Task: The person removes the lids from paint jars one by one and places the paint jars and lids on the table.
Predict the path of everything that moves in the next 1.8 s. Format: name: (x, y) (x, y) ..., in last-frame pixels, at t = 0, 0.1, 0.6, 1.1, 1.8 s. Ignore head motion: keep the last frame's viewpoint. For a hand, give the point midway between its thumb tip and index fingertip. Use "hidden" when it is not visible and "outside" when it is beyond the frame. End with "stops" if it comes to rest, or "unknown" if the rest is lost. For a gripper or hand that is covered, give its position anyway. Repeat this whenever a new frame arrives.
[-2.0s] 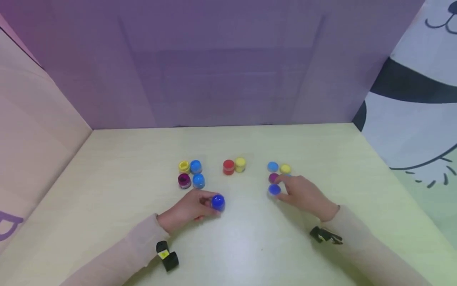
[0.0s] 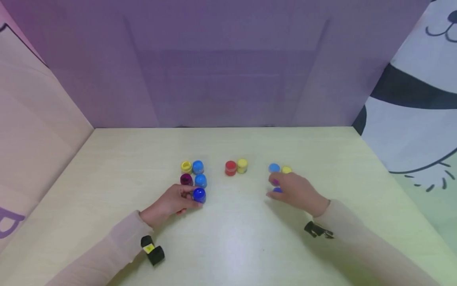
right hand: (271, 190) (269, 187) (254, 173) (246, 167) (243, 164)

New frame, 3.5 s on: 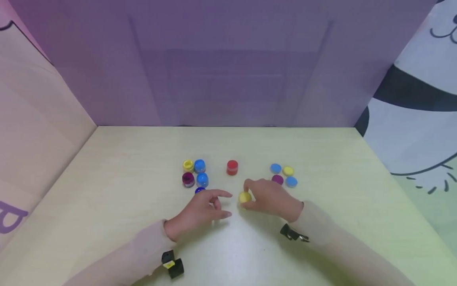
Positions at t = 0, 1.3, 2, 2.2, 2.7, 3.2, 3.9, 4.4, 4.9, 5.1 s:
yellow paint jar: (244, 200) (243, 211) stops
yellow lid: (245, 197) (243, 208) stops
left hand: (233, 205) (246, 214) (247, 216) (248, 216) (249, 216) (249, 214) (249, 212) (249, 213) (248, 218) (247, 218)
right hand: (245, 200) (245, 213) stops

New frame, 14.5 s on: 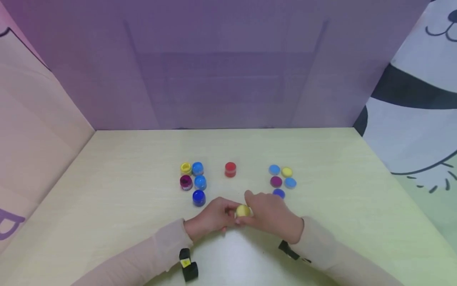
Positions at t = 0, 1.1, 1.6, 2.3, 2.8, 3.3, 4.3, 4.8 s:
yellow paint jar: (242, 213) (242, 214) (241, 214) (226, 213) (210, 207) (195, 203) (181, 195) (182, 195)
yellow lid: (243, 211) (249, 209) (258, 209) (266, 209) (279, 206) (290, 200) (291, 193) (293, 193)
left hand: (246, 217) (247, 217) (246, 217) (231, 215) (215, 208) (201, 205) (186, 196) (185, 196)
right hand: (244, 215) (250, 212) (260, 212) (268, 211) (280, 205) (292, 201) (292, 195) (294, 195)

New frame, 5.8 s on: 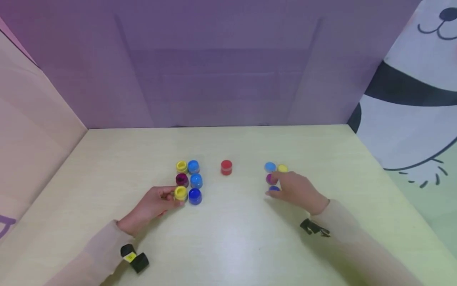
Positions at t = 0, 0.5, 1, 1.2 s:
right hand: (271, 190) (244, 176) (230, 169) (228, 169)

